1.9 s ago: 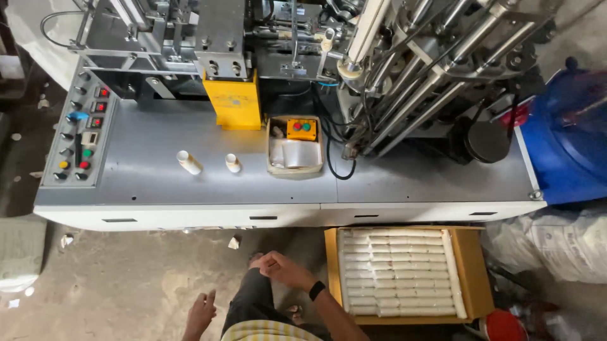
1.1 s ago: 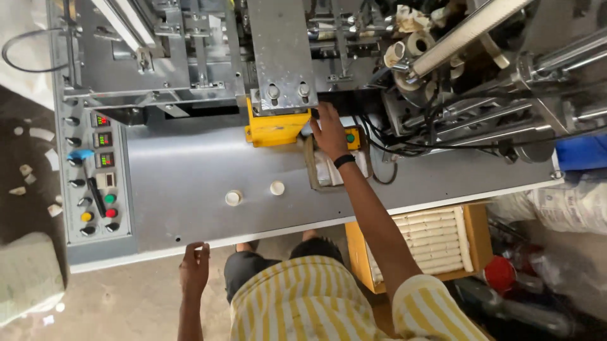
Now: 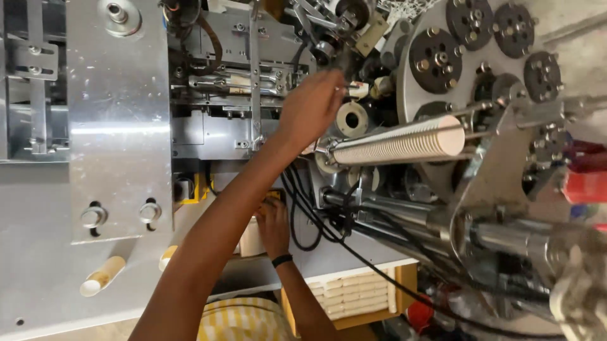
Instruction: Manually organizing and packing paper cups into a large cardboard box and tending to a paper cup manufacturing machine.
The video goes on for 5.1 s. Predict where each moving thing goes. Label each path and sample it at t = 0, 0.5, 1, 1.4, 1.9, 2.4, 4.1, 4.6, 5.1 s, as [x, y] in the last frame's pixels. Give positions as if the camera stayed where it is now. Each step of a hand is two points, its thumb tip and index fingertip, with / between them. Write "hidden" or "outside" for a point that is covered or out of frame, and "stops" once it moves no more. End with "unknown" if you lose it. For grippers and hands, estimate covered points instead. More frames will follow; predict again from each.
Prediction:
long stack of white paper cups: [398, 144] [398, 144] [398, 144] [398, 144] [398, 144] [398, 144] [362, 144] [388, 108] [285, 234]
crumpled paper cup: [358, 90] [370, 68] [382, 45] [380, 46] hidden hidden hidden hidden hidden
left hand: [343, 92]/[339, 88] [358, 98]/[362, 89] [386, 61]/[387, 42] [371, 73]/[376, 66] [301, 91]/[292, 89] outside unknown
right hand: [258, 215]/[264, 202] [261, 218]/[271, 200] [257, 219]/[264, 208] [258, 220]/[266, 209] [259, 210]/[266, 198] [227, 258]/[234, 243] [313, 175]/[354, 169] [343, 128]/[391, 123] [206, 279]/[239, 257]

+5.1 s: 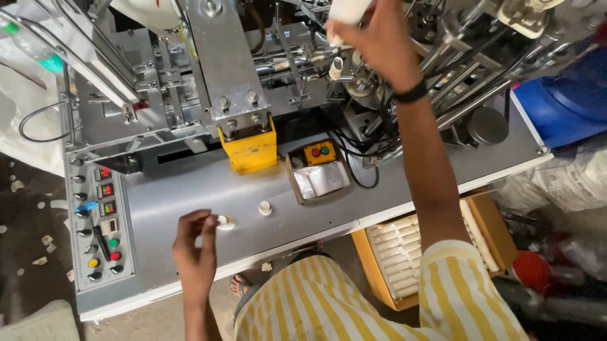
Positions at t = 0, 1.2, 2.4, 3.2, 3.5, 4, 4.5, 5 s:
long stack of white paper cups: [349, 11] [225, 278] [185, 314] [236, 263] [240, 259] [219, 285] [243, 264] hidden
short stack of white paper cups: [266, 207] [266, 207] [243, 218] [237, 219] stops
left hand: [210, 222]/[205, 214] [238, 252]/[236, 234] [192, 283]/[193, 271] [230, 284]/[254, 276] [238, 285]/[255, 263] [235, 285]/[228, 271] [237, 252]/[251, 248] [249, 252]/[247, 246]
right hand: [316, 59]/[331, 22] [270, 195]/[281, 170] [234, 227]/[234, 209] [262, 217]/[249, 219] [258, 242]/[249, 221] [249, 224]/[248, 206] [255, 244]/[253, 228] [270, 230]/[271, 214]

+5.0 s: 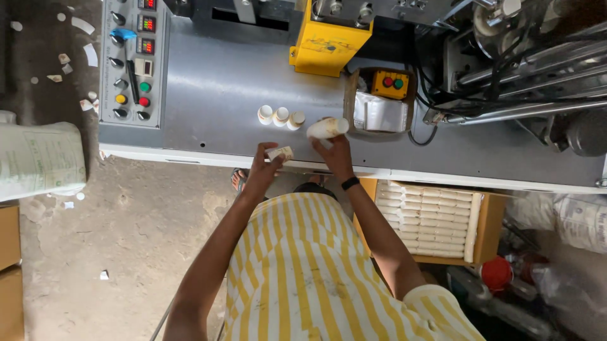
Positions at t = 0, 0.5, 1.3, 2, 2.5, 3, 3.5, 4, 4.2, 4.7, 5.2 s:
short stack of white paper cups: [327, 128] [307, 121] stops
small stack of a few paper cups: [280, 153] [282, 150] [300, 147] [316, 91] stops
clear plastic sleeve: hidden hidden hidden [375, 110] [366, 106] [382, 144] [293, 156] [319, 160] [309, 179] [300, 161] [244, 142]
left hand: [282, 154]/[279, 148] [279, 146]/[278, 147] [284, 138]/[291, 143] [277, 157]/[280, 161] [330, 142]/[322, 129] [310, 147]/[314, 146] [288, 146]/[284, 156] [292, 170]/[296, 163] [297, 167]/[300, 166] [290, 173]/[292, 170] [248, 163]/[247, 158]
right hand: [309, 142]/[317, 126] [304, 135]/[318, 118] [297, 148]/[301, 127] [374, 109]/[386, 104] [356, 118]/[359, 118] [316, 147]/[326, 119] [289, 150]/[294, 142] [376, 127]/[341, 135] [316, 164]/[322, 162] [291, 169]/[300, 145] [303, 160]/[311, 155]

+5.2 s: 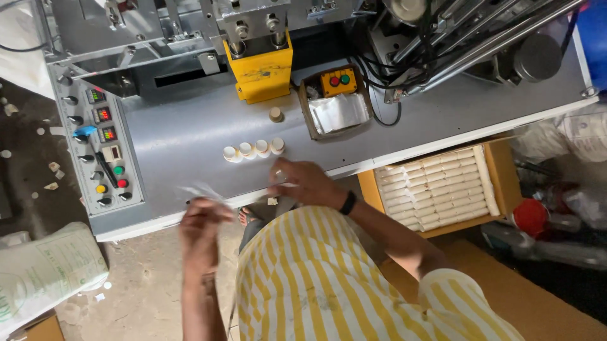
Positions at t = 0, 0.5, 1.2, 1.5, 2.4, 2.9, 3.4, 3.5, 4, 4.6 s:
short stack of white paper cups: [262, 148] [262, 148] [262, 148] [262, 148] [262, 148] [262, 148] [262, 148] [262, 148] [266, 148] [302, 183]
short stack of white paper cups: [277, 146] [277, 146] [285, 162] [323, 188] hidden hidden hidden hidden hidden hidden
clear plastic sleeve: [209, 195] [246, 183] [290, 164] [318, 199] hidden hidden hidden hidden hidden hidden
clear plastic sleeve: hidden hidden hidden hidden [335, 189] [257, 178] [249, 152] [251, 159] [268, 148] [303, 184]
left hand: [219, 213]/[216, 209] [256, 199]/[258, 199] [284, 189]/[284, 172] [287, 199]/[284, 191] [313, 194]/[310, 182] [256, 164]/[262, 170] [267, 177]/[263, 176] [255, 169]/[250, 170] [273, 178]/[271, 167] [274, 188]/[269, 186]
right hand: [273, 189]/[280, 182] [269, 205]/[269, 206] [294, 168]/[295, 162] [277, 223]/[277, 215] [336, 202]/[328, 177] [302, 184]/[309, 180] [274, 185]/[278, 185] [274, 183]/[276, 185] [271, 157]/[270, 153] [262, 210]/[265, 207]

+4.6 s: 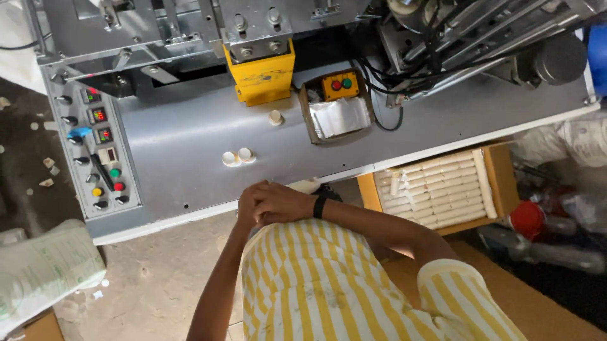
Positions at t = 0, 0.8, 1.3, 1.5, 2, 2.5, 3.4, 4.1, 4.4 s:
short stack of white paper cups: [300, 188] [396, 184] stops
clear plastic sleeve: [300, 188] [396, 184] stops
clear plastic sleeve: hidden hidden [334, 114] [329, 118] [309, 139] [277, 174] [270, 183] [207, 196] [240, 186]
left hand: [272, 195]/[266, 192] [294, 191]/[294, 185] [294, 197]/[289, 192] [289, 191]/[286, 187] [289, 150]/[296, 149] [268, 176]/[270, 177] [268, 190]/[269, 194] [206, 209]/[202, 209] [237, 201]/[234, 204]
right hand: [259, 220]/[262, 216] [331, 194]/[327, 179] [317, 124]/[320, 124] [316, 126]/[325, 128] [297, 164]/[301, 155] [265, 178]/[277, 163] [263, 194]/[264, 168] [276, 184]/[285, 177] [251, 211]/[250, 207]

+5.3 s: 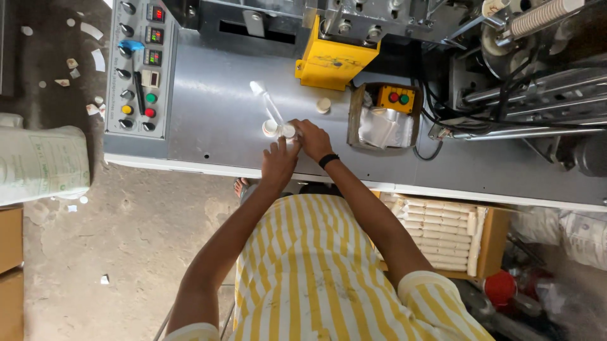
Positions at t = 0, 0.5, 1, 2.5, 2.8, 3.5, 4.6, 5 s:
short stack of white paper cups: [288, 132] [291, 163] [317, 177] [390, 251] stops
small stack of a few paper cups: [323, 105] [323, 105] [323, 105] [323, 105] [323, 105] [323, 105] [276, 162] [264, 160]
stack of white printed paper cups: [541, 17] hidden hidden hidden hidden [346, 122] [304, 140] [287, 133]
clear plastic sleeve: [270, 107] [291, 156] [322, 171] [390, 251] stops
left hand: [292, 156]/[293, 139] [286, 178]/[283, 163] [310, 158]/[320, 150] [546, 17]/outside unknown
right hand: [296, 137]/[291, 123] [295, 175]/[299, 175] [327, 154]/[325, 144] [433, 197]/[433, 190] [483, 155]/[518, 132] [322, 138]/[328, 123] [285, 153]/[294, 135] [285, 144]/[294, 125]

